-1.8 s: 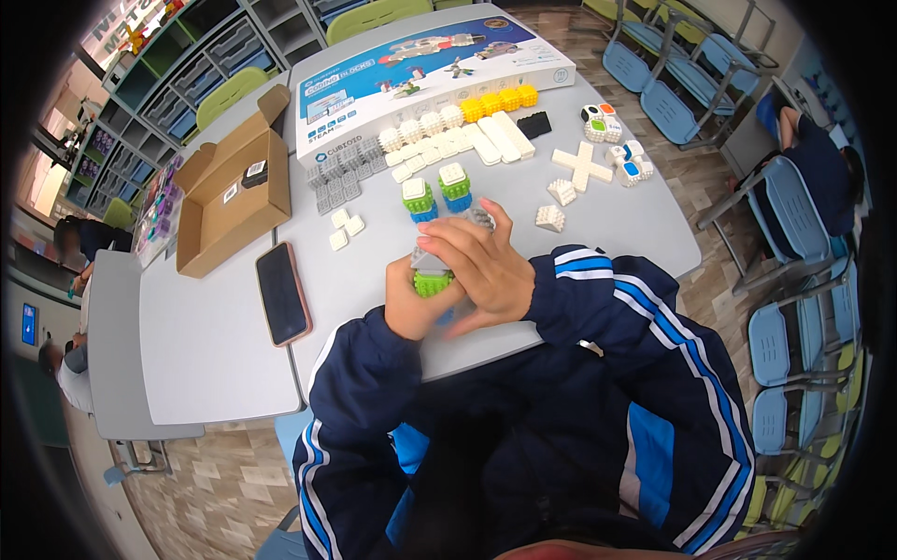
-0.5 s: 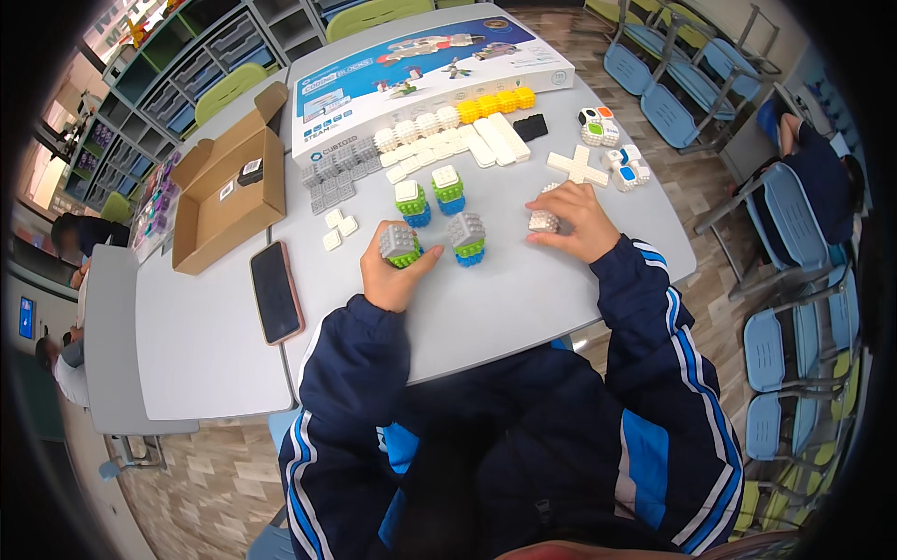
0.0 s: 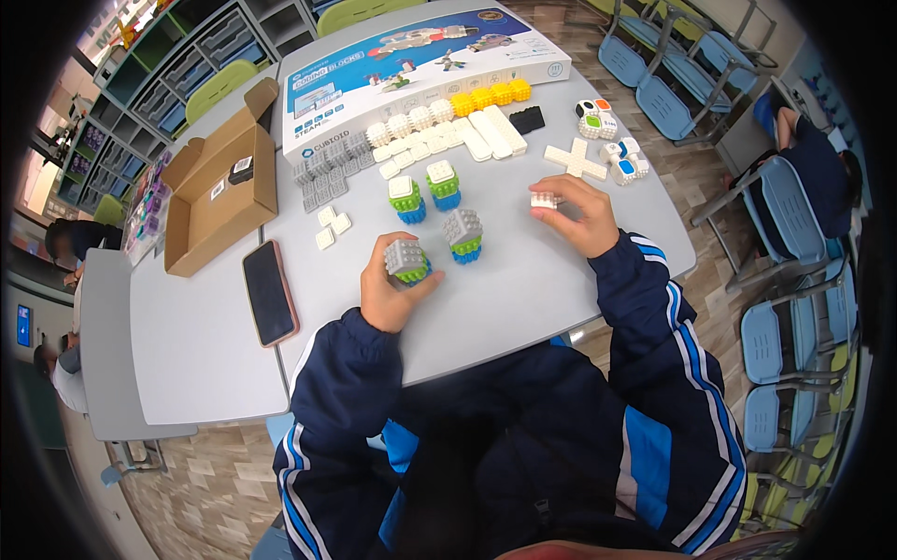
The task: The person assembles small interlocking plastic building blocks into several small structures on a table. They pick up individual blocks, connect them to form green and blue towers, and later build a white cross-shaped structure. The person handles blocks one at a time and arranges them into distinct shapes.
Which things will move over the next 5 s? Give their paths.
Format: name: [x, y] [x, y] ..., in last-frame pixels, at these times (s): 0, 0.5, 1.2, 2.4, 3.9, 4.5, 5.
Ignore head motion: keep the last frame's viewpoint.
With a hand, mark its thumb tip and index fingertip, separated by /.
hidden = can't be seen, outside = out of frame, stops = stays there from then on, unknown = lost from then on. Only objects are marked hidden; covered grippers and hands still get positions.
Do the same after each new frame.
white studded wedge block: [544, 200] [496, 105] [437, 164] [432, 172] [417, 166] [435, 161] [435, 157]
left hand: [440, 279]/[414, 241] [436, 288]/[404, 238] [373, 197]/[362, 169] [438, 199]/[409, 170] [414, 182]/[393, 163] [424, 194]/[401, 165] [417, 211]/[401, 174]
right hand: [538, 212]/[537, 190] [486, 119]/[480, 99] [445, 172]/[429, 150] [445, 179]/[427, 165] [435, 200]/[412, 151] [439, 209]/[424, 147] [524, 183]/[505, 136]

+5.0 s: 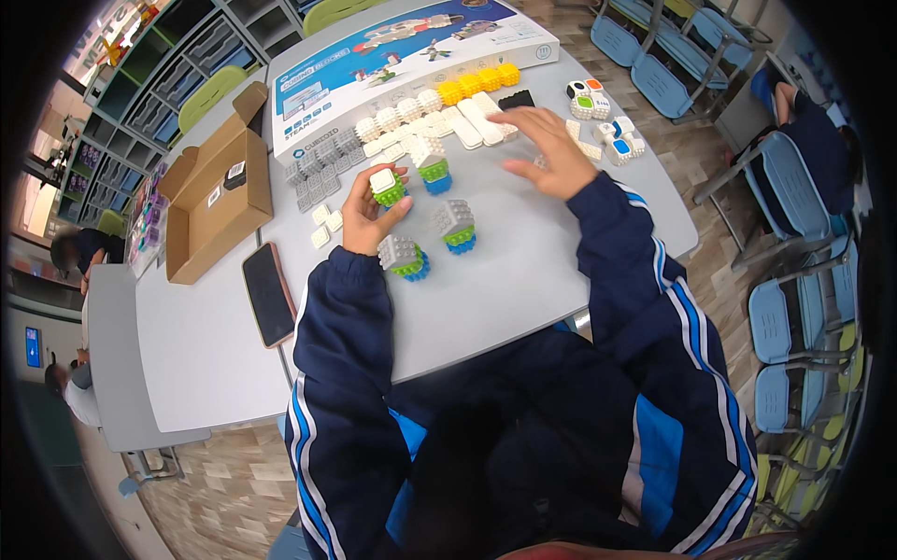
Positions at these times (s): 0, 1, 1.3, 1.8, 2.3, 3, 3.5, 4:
green and blue block tower with white top: [388, 189] [400, 190] [394, 195] [394, 197] [393, 200] [368, 204] [381, 207] [373, 200]
white studded wedge block: [542, 162] [376, 169] [374, 181] [378, 183] [379, 181] [363, 176] [386, 182] [360, 175]
left hand: [410, 204]/[392, 168] [413, 195]/[402, 164] [404, 201]/[392, 170] [405, 200]/[391, 167] [403, 199]/[387, 166] [385, 202]/[366, 157] [394, 214]/[386, 163] [390, 189]/[355, 157]
right hand: [517, 169]/[493, 122] [390, 174]/[381, 152] [386, 187]/[377, 169] [391, 179]/[382, 175] [392, 176]/[382, 175] [424, 95]/[400, 74] [438, 90]/[422, 67] [455, 175]/[431, 112]

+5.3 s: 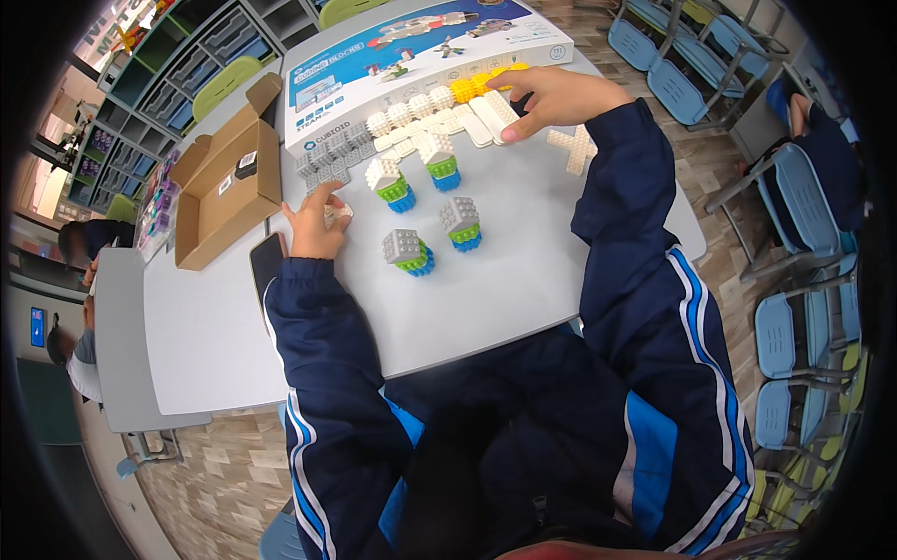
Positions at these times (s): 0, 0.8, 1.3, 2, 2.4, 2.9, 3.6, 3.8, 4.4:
green and blue block tower with white top: [395, 192] [395, 192] [395, 192] [402, 187] [373, 158] [377, 167] [382, 180] [383, 183] [375, 177]
white studded wedge block: [383, 174] [383, 174] [383, 174] [387, 163] [365, 135] [369, 150] [375, 161] [360, 157] [352, 144]
small white square connector tile: [343, 214] [353, 213] [362, 113] [400, 141] [373, 130] [378, 149] [389, 158] [375, 154] hidden
left hand: [344, 221]/[342, 188] [353, 222]/[352, 190] [354, 141]/[338, 100] [396, 187]/[386, 159] [379, 159]/[366, 121] [378, 170]/[376, 131] [396, 185]/[388, 132] [379, 184]/[374, 136] [370, 162]/[358, 130]
right hand: [502, 141]/[491, 83] [494, 150]/[482, 90] [389, 118]/[373, 93] [407, 144]/[400, 130] [382, 132]/[375, 116] [381, 149]/[360, 113] [373, 162]/[351, 114] [361, 154]/[339, 113] [366, 142]/[364, 124]

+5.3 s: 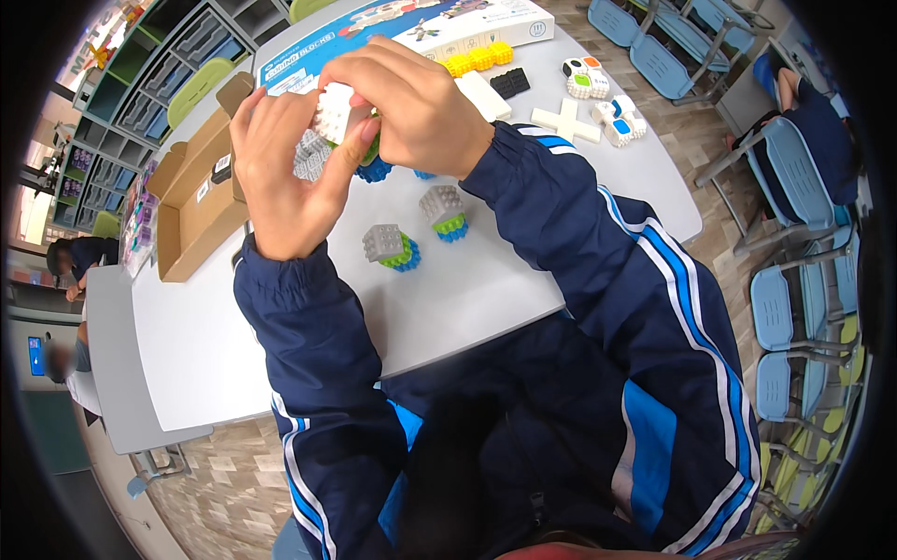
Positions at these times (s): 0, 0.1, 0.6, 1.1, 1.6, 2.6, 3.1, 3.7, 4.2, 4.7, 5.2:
green and blue block tower with white top: [369, 157] [369, 157] [365, 164] [374, 167] [379, 176] [377, 172] [376, 179] stops
white studded wedge block: [334, 113] [335, 112] [342, 112] [347, 118] [345, 121] [362, 155] stops
small white square connector tile: hidden hidden hidden hidden hidden hidden hidden [326, 116] [287, 144] [332, 193] [329, 193]
left hand: [373, 127]/[334, 101] [374, 126]/[334, 100] [377, 130]/[332, 92] [377, 136]/[342, 101] [381, 137]/[345, 107] [370, 168]/[364, 146] [369, 179]/[362, 139] [312, 132]/[312, 90] [293, 157]/[283, 143] [334, 206]/[324, 188] [333, 237]/[320, 177]
right hand: [363, 104]/[338, 83] [360, 105]/[341, 84] [384, 94]/[334, 67] [387, 104]/[348, 76] [397, 104]/[344, 78] outside outside [347, 111]/[299, 91] [450, 11]/outside [462, 214]/[472, 92] [452, 244]/[447, 121]

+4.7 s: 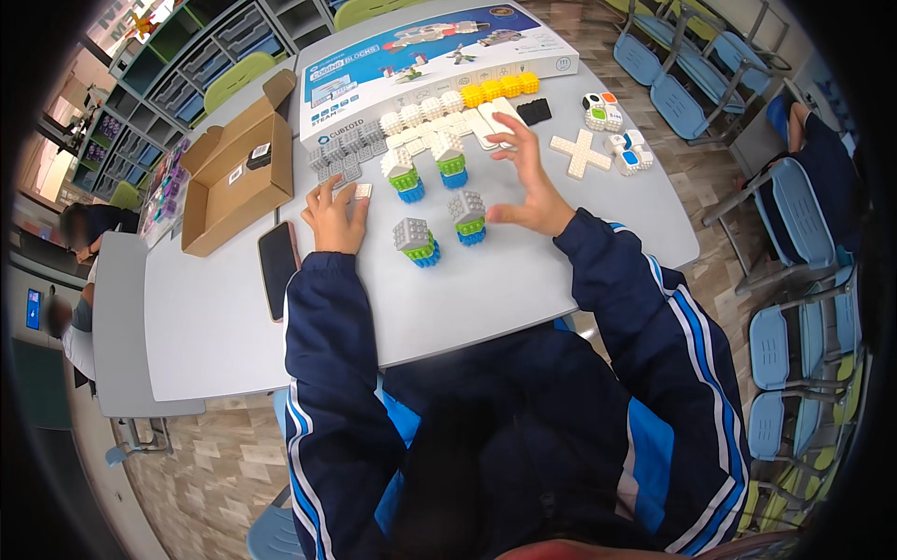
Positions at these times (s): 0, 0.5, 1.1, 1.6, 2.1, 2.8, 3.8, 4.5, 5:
green and blue block tower with gray top: [416, 242] [416, 242] [422, 211] [409, 221] [406, 232] [412, 229] [431, 253] [562, 110] [566, 77]
green and blue block tower with gray top: [468, 217] [470, 214] [458, 203] [442, 208] [443, 221] [451, 218] [466, 233] [599, 95] [587, 73]
green and blue block tower with white top: [406, 181] [406, 181] [413, 187] [409, 196] [403, 207] [403, 206] [423, 225] [541, 82] [554, 65]
green and blue block tower with white top: [451, 167] [451, 167] [436, 183] [441, 186] [433, 197] [435, 204] [454, 208] hidden hidden
white studded wedge block: [447, 147] [447, 147] [436, 169] [439, 169] [433, 182] [432, 191] [454, 195] [579, 54] [576, 49]
white studded wedge block: [397, 162] [397, 162] [407, 177] [404, 184] [398, 197] [398, 197] [420, 218] [557, 67] [560, 56]
left hand: [363, 204]/[356, 186] [364, 226]/[356, 173] [440, 239]/[405, 165] [443, 240]/[413, 178] [441, 249]/[406, 183] [437, 247]/[406, 192] [439, 266]/[426, 209] [551, 136]/[542, 67] [569, 98]/[551, 62]
right hand: [484, 219]/[502, 114] [470, 249]/[476, 139] [454, 243]/[444, 153] [439, 242]/[446, 157] [438, 254]/[442, 162] [463, 249]/[445, 183] [469, 252]/[449, 189] [595, 132]/[569, 54] [586, 97]/[570, 49]

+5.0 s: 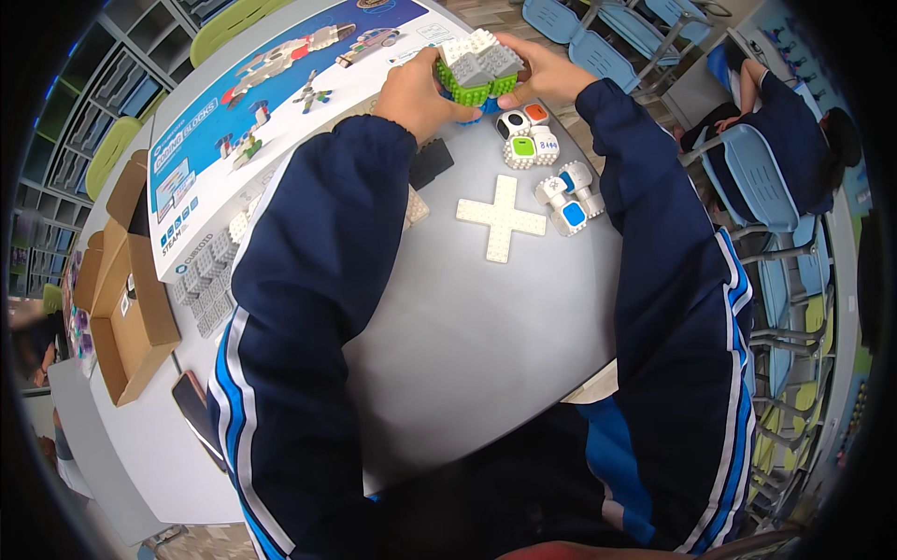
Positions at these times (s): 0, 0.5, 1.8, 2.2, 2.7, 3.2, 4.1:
left hand: [476, 116]/[445, 64] [469, 124]/[429, 56] [321, 341]/[314, 330] [329, 346]/[324, 322] [322, 346]/[324, 322] [328, 330]/[333, 312] [326, 327]/[328, 316]
right hand: [500, 106]/[473, 38] [497, 119]/[474, 44] [318, 356]/[292, 373] [334, 355]/[292, 361] [333, 340]/[294, 347] [344, 324]/[303, 328] [337, 317]/[302, 325]

